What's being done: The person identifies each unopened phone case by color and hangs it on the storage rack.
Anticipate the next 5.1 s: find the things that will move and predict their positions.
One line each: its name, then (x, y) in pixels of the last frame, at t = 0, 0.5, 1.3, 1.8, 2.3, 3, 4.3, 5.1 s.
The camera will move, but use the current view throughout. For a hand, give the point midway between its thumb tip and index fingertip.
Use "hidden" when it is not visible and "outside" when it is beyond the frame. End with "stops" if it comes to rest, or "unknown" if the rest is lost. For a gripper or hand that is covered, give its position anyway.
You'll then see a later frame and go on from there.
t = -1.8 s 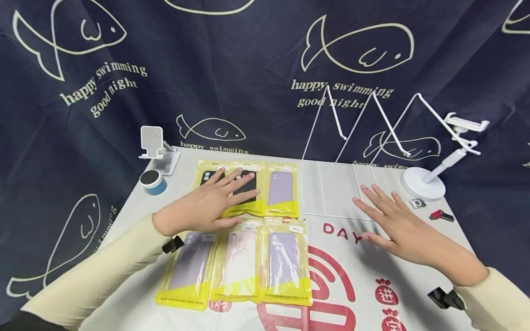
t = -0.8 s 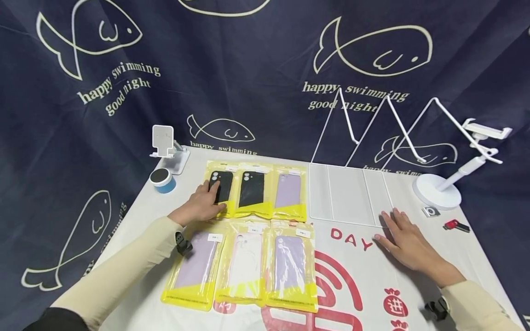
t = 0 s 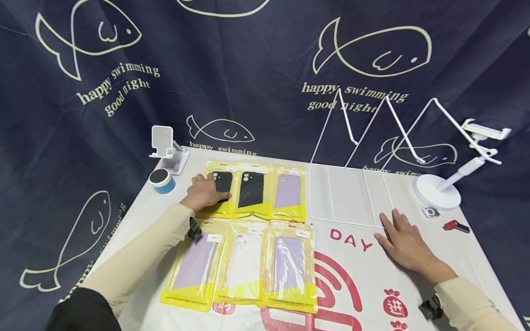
black phone case in yellow packet: (219, 188) (214, 186) (205, 185) (237, 189) (284, 207) (379, 207) (383, 185) (376, 155)
left hand: (224, 185) (218, 181) (206, 173) (236, 173) (284, 192) (380, 192) (389, 173) (378, 139)

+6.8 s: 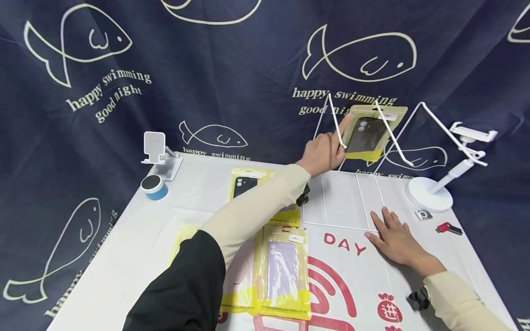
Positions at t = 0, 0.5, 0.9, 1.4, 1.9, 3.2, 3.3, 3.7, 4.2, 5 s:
purple phone case in yellow packet: (184, 267) (184, 267) (184, 267) (184, 267) (184, 267) (170, 261) (169, 263) (178, 249) (242, 207) (312, 180)
left hand: (350, 133) (300, 166) (240, 182) (207, 208) (191, 234) (190, 241) (188, 239) (195, 222) (257, 191) (323, 159)

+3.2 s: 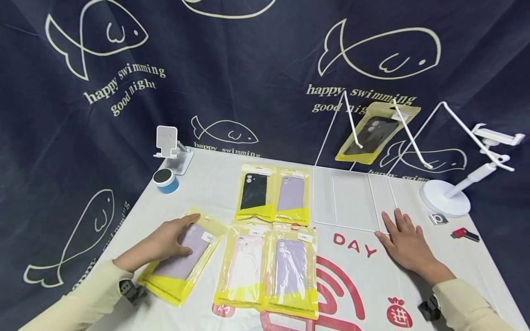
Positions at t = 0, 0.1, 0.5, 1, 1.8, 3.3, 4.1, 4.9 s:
purple phone case in yellow packet: (184, 257) (183, 259) (193, 247) (262, 210) (329, 181) (338, 170) (332, 155) (331, 133)
left hand: (200, 236) (198, 234) (206, 218) (269, 189) (338, 158) (343, 153) (335, 133) (330, 112)

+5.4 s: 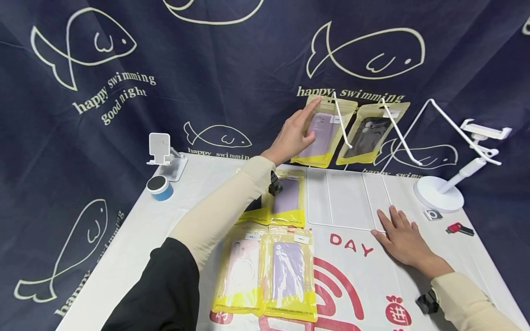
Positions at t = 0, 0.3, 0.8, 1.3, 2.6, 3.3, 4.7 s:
pink phone case in yellow packet: (242, 268) (242, 268) (242, 268) (242, 268) (242, 268) (242, 268) (233, 263)
left hand: (322, 115) (320, 115) (317, 116) (314, 118) (245, 229) (249, 247) (251, 247)

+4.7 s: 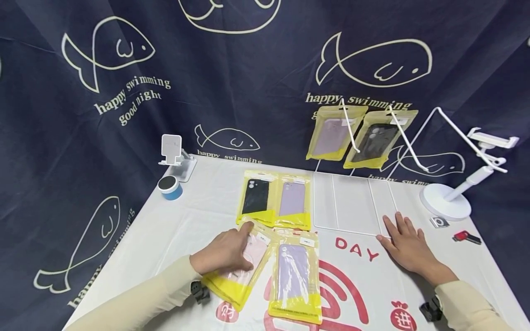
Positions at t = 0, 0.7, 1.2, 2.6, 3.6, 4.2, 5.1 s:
pink phone case in yellow packet: (240, 262) (233, 263) (241, 249) (399, 193) (391, 185) (388, 173) (379, 148)
left hand: (258, 248) (242, 239) (256, 226) (408, 185) (391, 173) (391, 160) (379, 135)

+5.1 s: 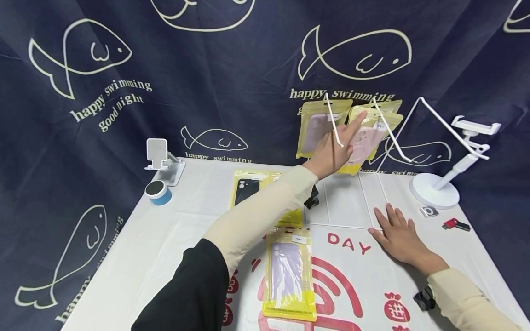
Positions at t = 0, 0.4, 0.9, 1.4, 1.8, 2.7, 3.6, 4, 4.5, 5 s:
black phone case in yellow packet: (246, 195) (246, 195) (246, 195) (246, 195) (246, 195) (247, 198) (237, 197) (239, 192) (276, 188) (308, 186)
left hand: (364, 129) (364, 127) (359, 130) (312, 154) (264, 170) (257, 186) (241, 176) (246, 168) (285, 166) (321, 165)

